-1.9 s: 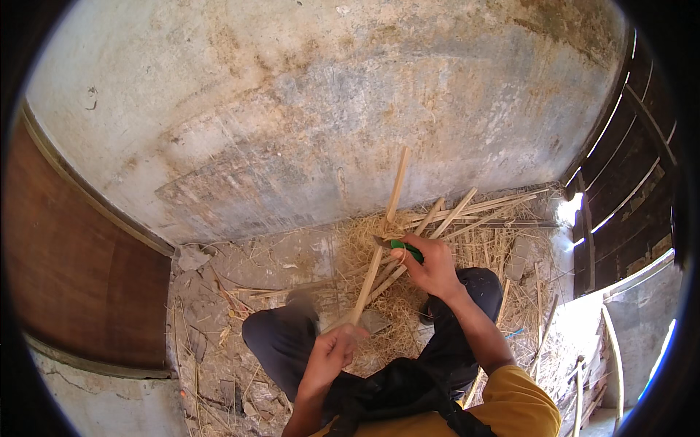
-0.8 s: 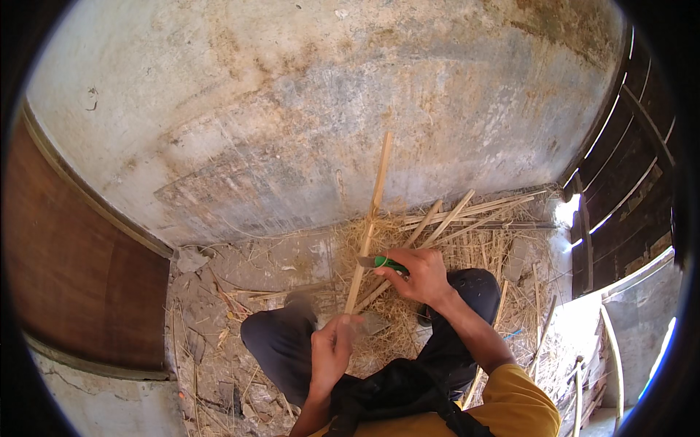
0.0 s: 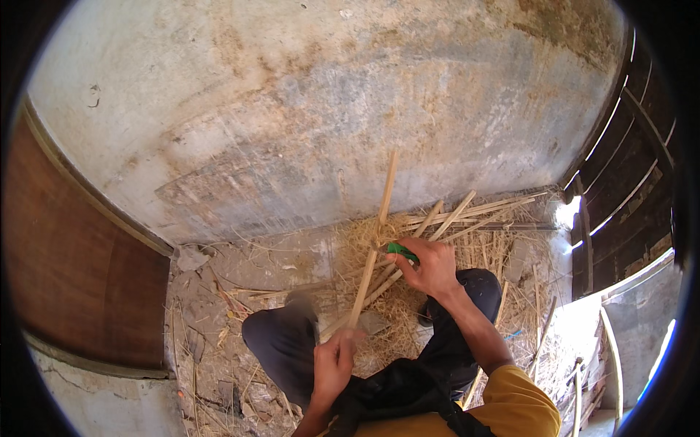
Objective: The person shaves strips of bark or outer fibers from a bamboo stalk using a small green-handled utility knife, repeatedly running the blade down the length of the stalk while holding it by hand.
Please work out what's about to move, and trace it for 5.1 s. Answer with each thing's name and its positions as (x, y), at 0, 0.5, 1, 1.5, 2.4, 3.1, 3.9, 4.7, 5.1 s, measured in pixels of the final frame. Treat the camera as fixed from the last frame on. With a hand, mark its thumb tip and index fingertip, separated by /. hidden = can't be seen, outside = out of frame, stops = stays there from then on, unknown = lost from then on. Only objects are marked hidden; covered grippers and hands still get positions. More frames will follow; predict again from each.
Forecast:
long bamboo strip: (369, 269) (366, 268) (366, 266) (355, 267) (253, 255) (308, 156) (274, 177) (388, 143) (403, 125)
green-handled utility knife: (396, 249) (397, 246) (400, 243) (397, 241) (377, 274) (387, 263) (387, 264) (418, 205) (433, 159)
left hand: (348, 333)/(360, 334) (342, 328)/(349, 328) (342, 323)/(346, 325) (330, 314)/(333, 317) (314, 269)/(312, 273) (344, 231)/(343, 210) (321, 223)/(323, 209) (373, 262)/(382, 247) (373, 266)/(376, 259)
right hand: (390, 255)/(396, 245) (390, 251)/(398, 241) (394, 248)/(402, 238) (390, 248)/(400, 241) (368, 284)/(370, 268) (366, 272)/(360, 270) (368, 277)/(368, 271) (391, 213)/(387, 208) (389, 166)/(389, 161)

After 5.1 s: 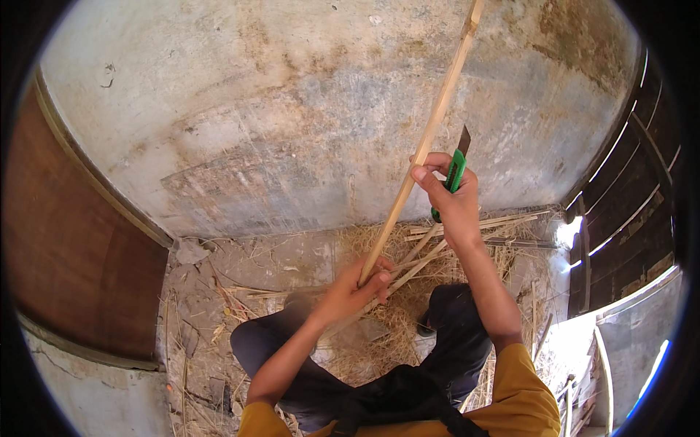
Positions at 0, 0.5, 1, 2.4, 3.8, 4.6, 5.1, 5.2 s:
long bamboo strip: (428, 137) (439, 152) (446, 153) (396, 132) (413, 140) (425, 160) (407, 175) (404, 179)
green-handled utility knife: (455, 172) (460, 190) (464, 194) (383, 251) (402, 235) (438, 209) (423, 218) (422, 218)
left hand: (386, 273)/(389, 266) (387, 279)/(386, 269) (368, 298)/(393, 267) (358, 265)/(360, 284) (361, 290)/(366, 285) (359, 329)/(359, 334) (351, 346)/(349, 356) (351, 349)/(350, 355)
right hand: (413, 175)/(412, 170) (418, 193)/(417, 176) (423, 194)/(425, 176) (379, 260)/(384, 239) (396, 243)/(405, 224) (421, 221)/(430, 205) (413, 225)/(424, 210) (411, 225)/(422, 209)

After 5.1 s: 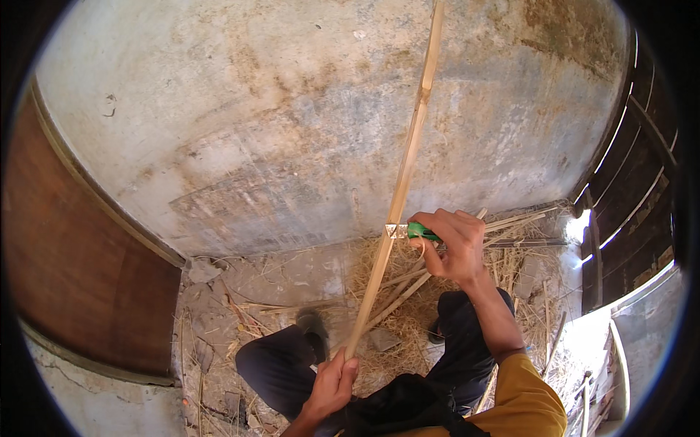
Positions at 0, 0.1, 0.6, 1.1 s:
long bamboo strip: (401, 188) (399, 192) (418, 226) (425, 234)
green-handled utility knife: (416, 231) (414, 230) (456, 182) (457, 208)
left hand: (355, 357)/(353, 367) (355, 360)/(354, 366) (360, 376)/(360, 379) (360, 379)/(357, 378)
right hand: (406, 238)/(416, 222) (404, 238)/(414, 221) (449, 183)/(455, 181) (438, 206)/(422, 213)

